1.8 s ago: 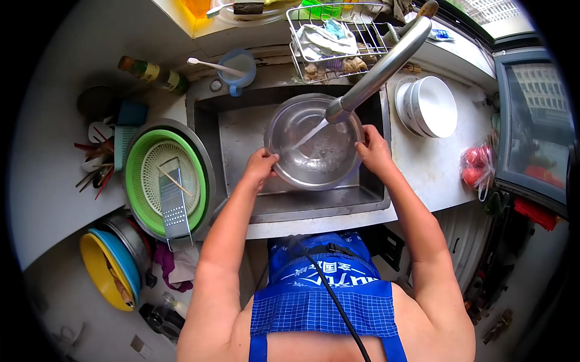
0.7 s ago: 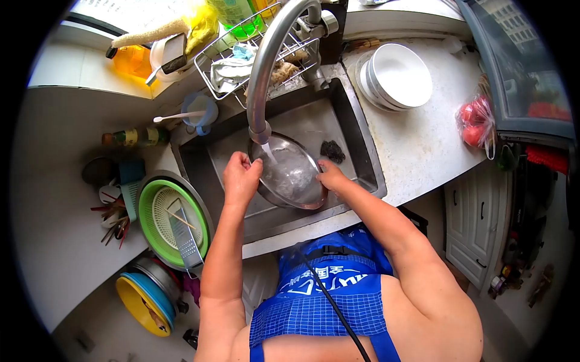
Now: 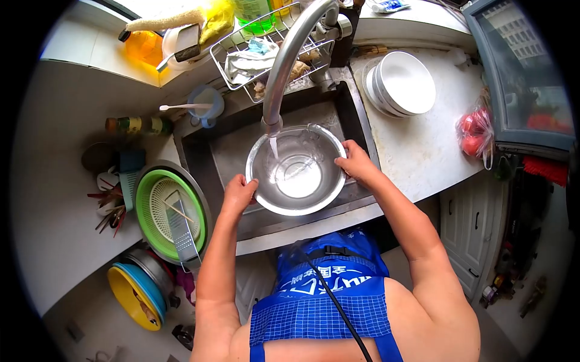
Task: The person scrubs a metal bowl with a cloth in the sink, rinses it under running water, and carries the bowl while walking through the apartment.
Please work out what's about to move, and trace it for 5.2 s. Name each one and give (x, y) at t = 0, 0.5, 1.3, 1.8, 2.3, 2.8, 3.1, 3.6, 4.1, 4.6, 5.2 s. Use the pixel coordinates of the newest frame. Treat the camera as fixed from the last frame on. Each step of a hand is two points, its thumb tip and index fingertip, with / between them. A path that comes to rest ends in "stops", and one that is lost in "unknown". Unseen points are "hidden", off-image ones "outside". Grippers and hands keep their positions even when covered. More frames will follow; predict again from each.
stainless steel bowl: (296, 169) (307, 159) (283, 152) (271, 163) (226, 170) (232, 195) (260, 206) (273, 200) (288, 140) (295, 139) (281, 140)
metal faucet handle: (319, 80) (319, 80) (319, 80) (319, 80) (334, 77) (329, 80) stops
left hand: (260, 179)/(254, 185) (277, 167)/(275, 172) (251, 179)/(251, 179) (240, 187)/(238, 195) (225, 206)/(220, 215) (223, 240)/(219, 249) (236, 254)/(231, 257) (245, 243)/(239, 240) (254, 171)/(254, 174) (260, 159)/(260, 161) (252, 164)/(251, 165)
right hand: (340, 156)/(343, 145) (349, 150)/(352, 137) (323, 142)/(326, 134) (309, 149)/(309, 141) (331, 77)/(332, 87) (309, 164)/(301, 133) (306, 177)/(293, 157) (325, 169)/(313, 147) (339, 95)/(325, 73) (341, 97)/(330, 78) (340, 90)/(332, 86)

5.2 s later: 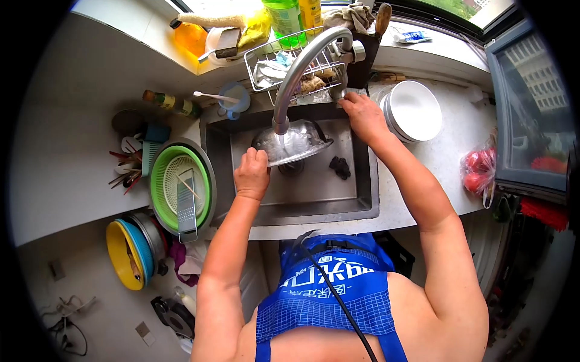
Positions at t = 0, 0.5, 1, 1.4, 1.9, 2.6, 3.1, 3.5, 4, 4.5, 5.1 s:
stainless steel bowl: (291, 143) (264, 154) (246, 152) (248, 153) (250, 179) (278, 199) (308, 194) (308, 197) (315, 206) (318, 194) (384, 278)
left hand: (262, 159)/(261, 159) (243, 179)/(239, 176) (232, 184)/(225, 180) (231, 179)/(226, 174) (221, 201)/(222, 198) (238, 230)/(240, 223) (263, 216)/(266, 217) (263, 202)/(267, 201) (274, 200)/(277, 199) (272, 205)/(273, 203) (357, 282)/(355, 278)
right hand: (350, 108)/(343, 103) (353, 98)/(343, 93) (353, 102)/(343, 95) (352, 101)/(341, 94) (346, 96)/(346, 86) (323, 176)/(322, 151) (357, 185)/(356, 157) (350, 185)/(352, 168) (353, 214)/(364, 198) (349, 244)/(358, 229) (351, 322)/(357, 318)

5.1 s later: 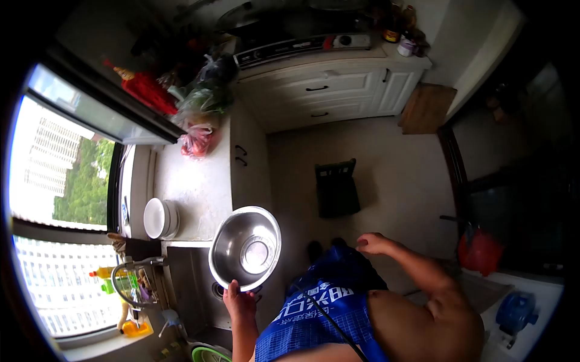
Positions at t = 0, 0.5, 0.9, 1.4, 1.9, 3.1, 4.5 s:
stainless steel bowl: (246, 248) (327, 185) (399, 155) (456, 129) (481, 104) (522, 116) (508, 76)
left hand: (234, 279)/(232, 280) (295, 204)/(295, 203) (371, 163)/(368, 161) (436, 126)/(433, 127) (471, 96)/(470, 98) (518, 108)/(517, 110) (505, 76)/(504, 78)
right hand: (358, 248)/(360, 237) (411, 278)/(418, 274) (428, 246)/(433, 242) (465, 191)/(451, 196) (485, 156)/(481, 159) (522, 134)/(519, 137) (523, 102)/(521, 103)

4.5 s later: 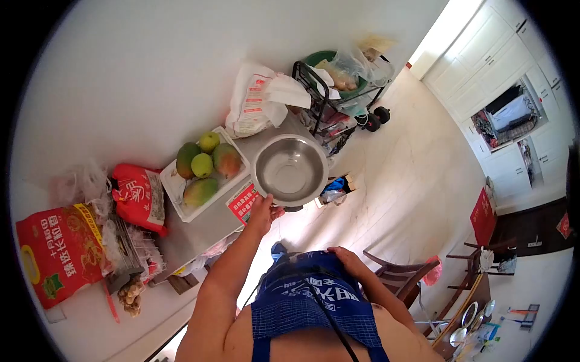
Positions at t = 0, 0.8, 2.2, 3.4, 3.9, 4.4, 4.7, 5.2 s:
left hand: (270, 193)/(271, 193) (292, 276)/(293, 281) (266, 309)/(254, 305) (292, 284)/(274, 281) (301, 248)/(291, 248) (299, 234)/(292, 230) (295, 221)/(292, 219) (281, 197)/(280, 196)
right hand: (332, 252)/(329, 249) (305, 268)/(306, 264) (256, 290)/(252, 295) (283, 278)/(286, 276) (326, 227)/(324, 224) (362, 216)/(362, 211) (365, 234)/(364, 231) (386, 240)/(384, 242)

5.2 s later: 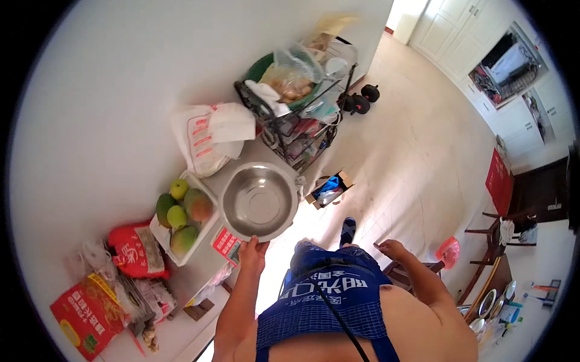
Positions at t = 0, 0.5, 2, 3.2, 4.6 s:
stainless steel bowl: (258, 201) (324, 181) (426, 53) (412, 7) outside
left hand: (253, 234)/(253, 231) (311, 218)/(311, 213) (425, 60)/(425, 61) (416, 13)/(415, 15) outside
right hand: (381, 249)/(380, 251) (408, 230)/(406, 230) (461, 160)/(459, 161) (452, 67)/(451, 68) (404, 12)/(403, 13)

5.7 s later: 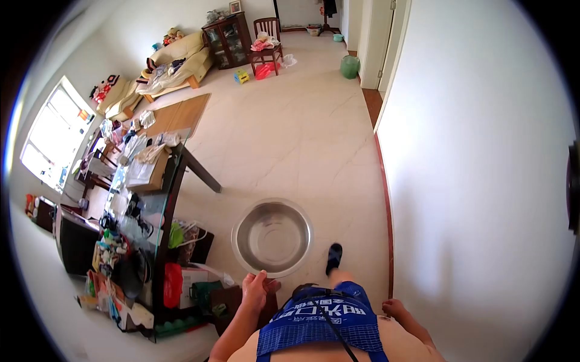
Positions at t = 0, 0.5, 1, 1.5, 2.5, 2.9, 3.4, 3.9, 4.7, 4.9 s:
stainless steel bowl: (273, 237) (276, 161) (285, 103) (297, 74) (294, 40) (294, 30) (303, 24) (310, 26) (305, 24) (303, 25)
left hand: (262, 269)/(264, 270) (266, 188)/(265, 192) (275, 119)/(276, 120) (287, 81)/(288, 82) (288, 43)/(290, 44) (291, 32)/(291, 34) (294, 23)/(295, 25) (267, 33)/(264, 35) (265, 29)/(264, 29) (262, 30)/(262, 31)
right hand: (382, 303)/(381, 305) (388, 220)/(389, 224) (378, 188)/(380, 192) (367, 152)/(367, 154) (360, 104)/(361, 106) (338, 50)/(338, 51) (311, 23)/(310, 26) (317, 25)/(318, 27) (310, 23)/(311, 24) (309, 23)/(309, 25)

